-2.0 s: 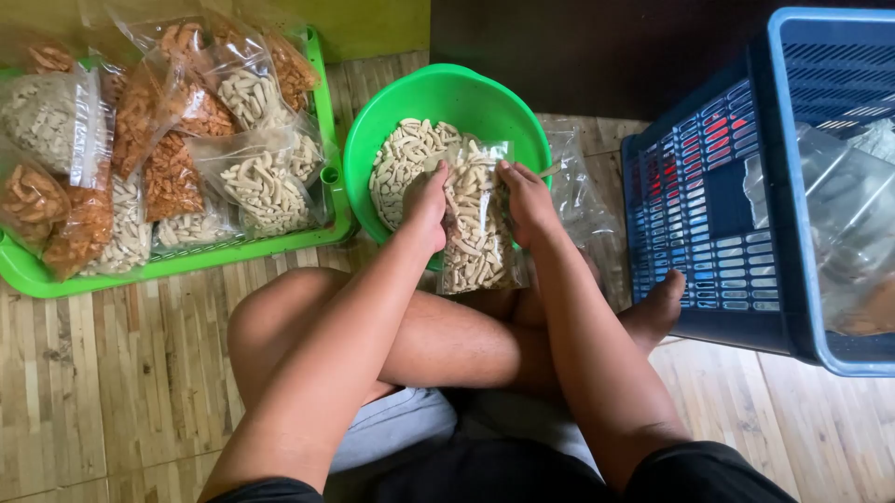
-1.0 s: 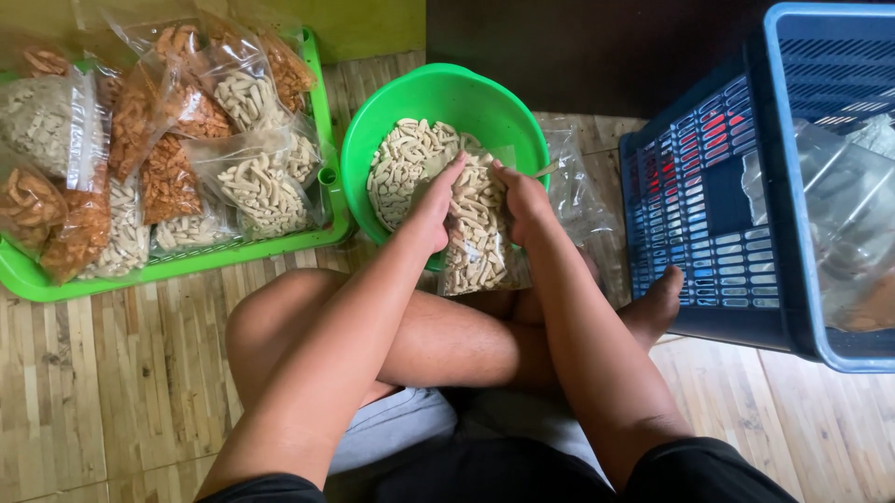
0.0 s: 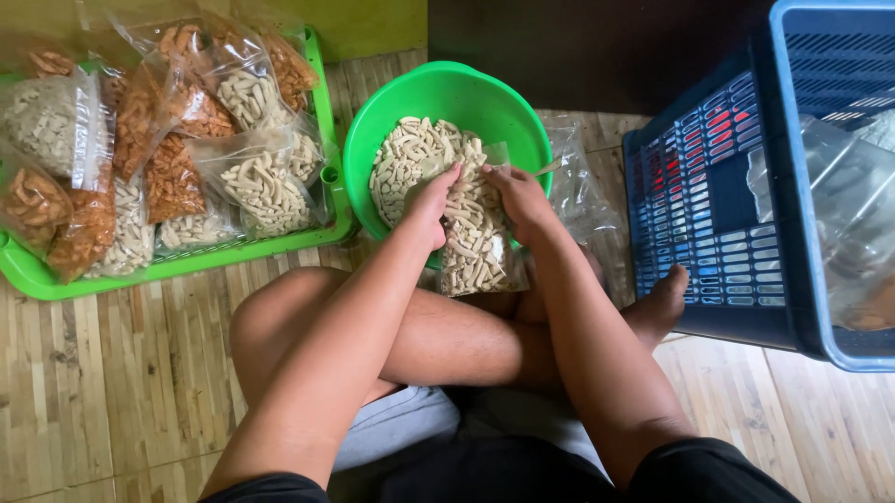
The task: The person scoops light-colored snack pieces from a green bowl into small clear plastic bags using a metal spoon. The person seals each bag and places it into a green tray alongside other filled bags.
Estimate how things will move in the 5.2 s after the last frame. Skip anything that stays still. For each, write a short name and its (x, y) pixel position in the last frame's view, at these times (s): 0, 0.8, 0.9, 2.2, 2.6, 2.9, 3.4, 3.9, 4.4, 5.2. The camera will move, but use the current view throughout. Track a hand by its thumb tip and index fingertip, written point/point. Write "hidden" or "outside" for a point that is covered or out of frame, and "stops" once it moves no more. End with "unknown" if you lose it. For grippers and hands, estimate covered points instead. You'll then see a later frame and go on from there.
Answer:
clear zip bag full of pale snack sticks: (474, 224) (477, 216) (477, 206) (478, 189) (476, 189) (471, 176) (477, 199) (480, 213) stops
left hand: (460, 160)/(457, 181) (476, 149)/(464, 166) (447, 134)/(457, 150) (482, 151)/(464, 145) (459, 134)/(459, 151) (442, 122)/(443, 120) (482, 157)/(456, 155) (466, 164)/(460, 182) (463, 155)/(452, 179) (462, 152)/(446, 166)
right hand: (480, 164)/(482, 171) (485, 158)/(484, 161) (509, 140)/(496, 148) (498, 154)/(492, 153) (500, 153)/(496, 138) (450, 193)/(465, 149) (477, 159)/(480, 168) (468, 185)/(478, 186) (469, 187)/(477, 187) (462, 194)/(470, 183)

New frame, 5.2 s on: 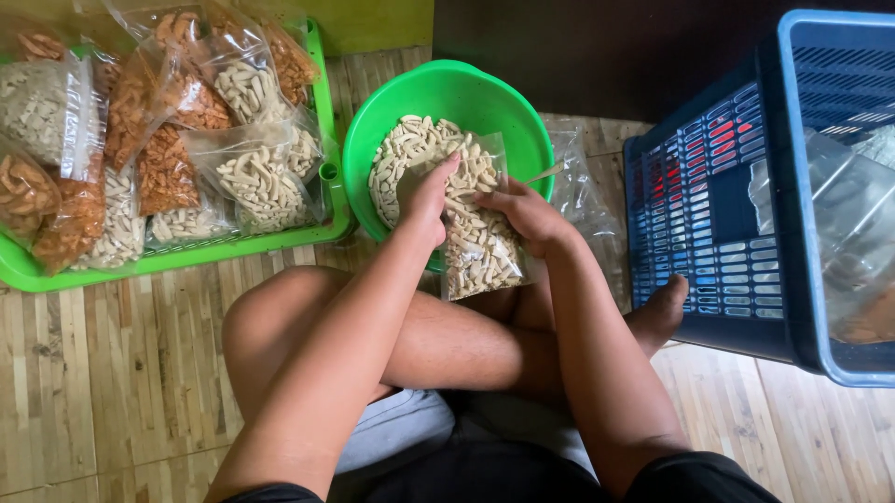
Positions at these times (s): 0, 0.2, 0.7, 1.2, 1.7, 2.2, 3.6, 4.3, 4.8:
clear zip bag full of pale snack sticks: (480, 221) (476, 185) (490, 182) (495, 182) (493, 189) (476, 186) (482, 185) (484, 190) (471, 190)
left hand: (465, 153)/(448, 166) (431, 124)/(438, 139) (464, 202)/(465, 149) (515, 182)/(490, 158) (505, 164)/(493, 162) (471, 134)/(462, 156) (479, 149)/(476, 159) (480, 148)/(472, 160) (444, 135)/(443, 157)
right hand: (464, 196)/(471, 184) (472, 184)/(479, 159) (485, 210)/(499, 146) (516, 169)/(515, 151) (506, 165)/(505, 166) (495, 167)/(500, 167) (530, 140)/(529, 153) (519, 153)/(529, 152) (506, 144)/(502, 152)

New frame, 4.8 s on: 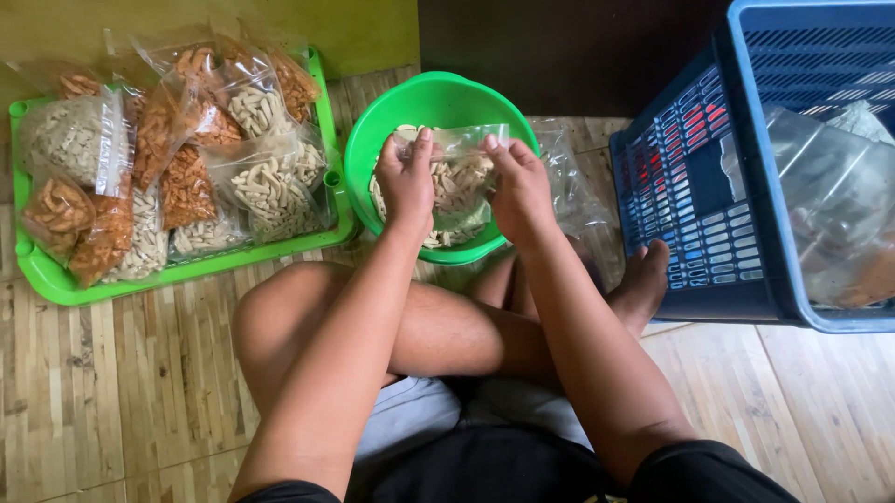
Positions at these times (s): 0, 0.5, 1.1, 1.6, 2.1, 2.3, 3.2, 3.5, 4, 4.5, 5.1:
clear zip bag full of pale snack sticks: (457, 179) (463, 178) (462, 177) (469, 159) (458, 148) (462, 149) (255, 52) (188, 96) (211, 111) (233, 108) (233, 108)
left hand: (429, 130)/(430, 150) (451, 142)/(443, 155) (443, 134)/(438, 152) (487, 205)/(454, 158) (471, 183)/(441, 137) (445, 139)/(436, 117) (186, 17)/(193, 10) (110, 82)/(121, 78) (137, 90)/(148, 96) (176, 112)/(161, 99) (417, 150)/(400, 138)
right hand: (486, 135)/(484, 144) (497, 124)/(499, 139) (500, 122)/(500, 134) (522, 106)/(517, 122) (503, 105)/(502, 112) (501, 113)/(511, 120) (536, 116)/(519, 115) (534, 119)/(520, 121) (529, 121)/(517, 124) (551, 116)/(538, 119) (549, 194)/(583, 168)

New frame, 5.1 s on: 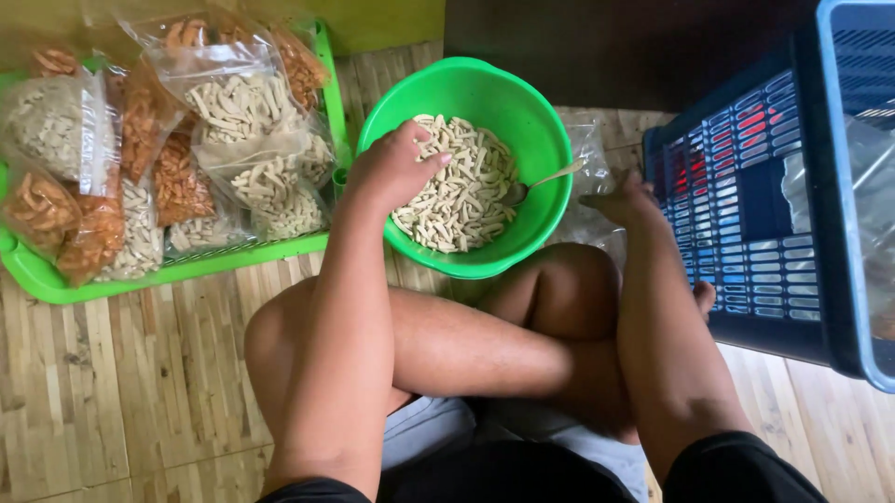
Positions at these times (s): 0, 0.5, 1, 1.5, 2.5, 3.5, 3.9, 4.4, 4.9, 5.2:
small clear plastic zip bag: (587, 179) (587, 179) (584, 151) (506, 129) (509, 191) (477, 170) (464, 168) (468, 155) (462, 139) (464, 143)
metal spoon: (538, 183) (538, 183) (538, 183) (538, 183) hidden (534, 187) (518, 196) (499, 181) (497, 177) (524, 143)
left hand: (446, 161)/(426, 143) (459, 178)/(441, 157) (474, 178)/(458, 159) (500, 173)/(424, 70) (484, 207)/(511, 115) (466, 190)/(477, 130) (452, 184)/(460, 132) (454, 183)/(450, 124) (457, 166)/(438, 109) (462, 175)/(436, 118)
right hand: (579, 200)/(618, 171) (577, 212)/(614, 181) (588, 172)/(599, 175) (546, 157)/(550, 162) (528, 169)/(520, 171) (548, 184)/(559, 171) (544, 203)/(542, 210) (506, 204)/(509, 208) (505, 184)/(505, 192) (556, 159)/(555, 167)

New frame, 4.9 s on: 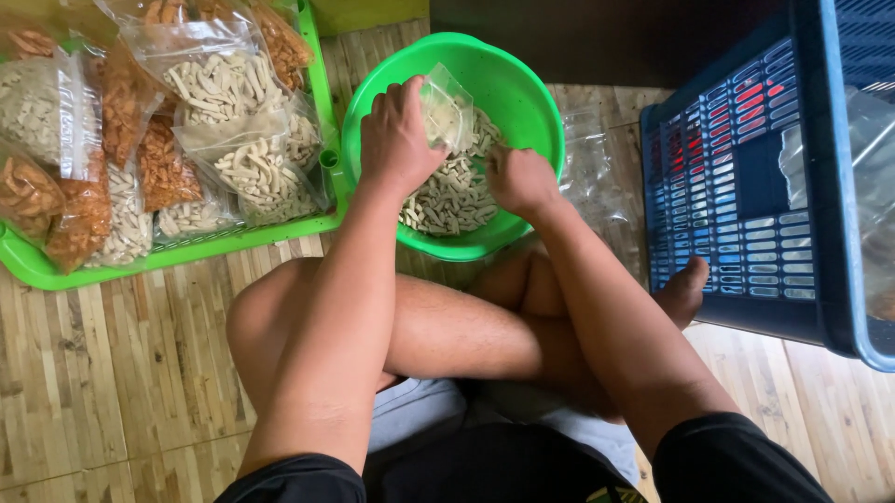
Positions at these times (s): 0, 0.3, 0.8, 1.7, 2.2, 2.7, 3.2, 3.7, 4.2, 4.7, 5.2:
metal spoon: (487, 155) (513, 119) (496, 121) (477, 151) (496, 142) (509, 106) (508, 107) (471, 154) (509, 141) (477, 156) (502, 113)
left hand: (444, 144)/(422, 83) (450, 153)/(422, 94) (448, 152)/(429, 111) (446, 145)/(413, 89) (448, 140)/(410, 84) (433, 143)/(415, 95) (451, 146)/(414, 94) (451, 148)/(410, 93) (447, 150)/(411, 91) (447, 148)/(410, 86) (446, 151)/(417, 92)
right hand: (495, 163)/(495, 171) (546, 135)/(546, 144) (533, 141)/(532, 144) (489, 173)/(490, 177) (516, 146)/(508, 153) (550, 129)/(545, 129) (542, 122)/(546, 134) (487, 179)/(481, 174) (536, 159)/(534, 153) (487, 162)/(491, 175) (542, 133)/(534, 142)

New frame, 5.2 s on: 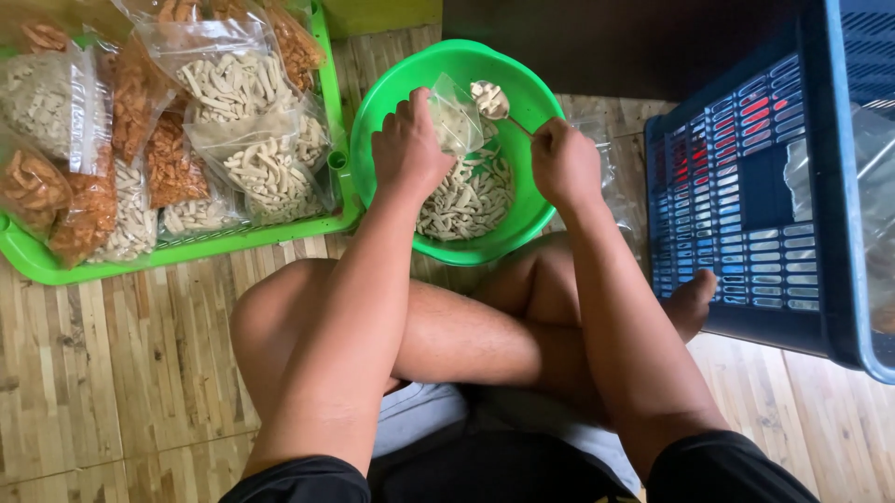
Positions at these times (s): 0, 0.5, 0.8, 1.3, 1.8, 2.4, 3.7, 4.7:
metal spoon: (510, 120) (505, 124) (525, 94) (483, 168) (482, 169) (525, 101) (484, 169) (514, 116)
left hand: (453, 156)/(426, 97) (450, 153)/(426, 100) (455, 153)/(422, 100) (455, 156)/(423, 102) (451, 141)/(408, 85) (456, 152)/(420, 92) (455, 148)/(415, 101) (457, 152)/(428, 100)
right hand: (549, 140)/(540, 149) (542, 143)/(541, 147) (566, 130)/(559, 134) (492, 186)/(488, 185) (496, 176)/(498, 190) (571, 135)/(558, 134) (496, 184)/(493, 190) (553, 142)/(548, 141)

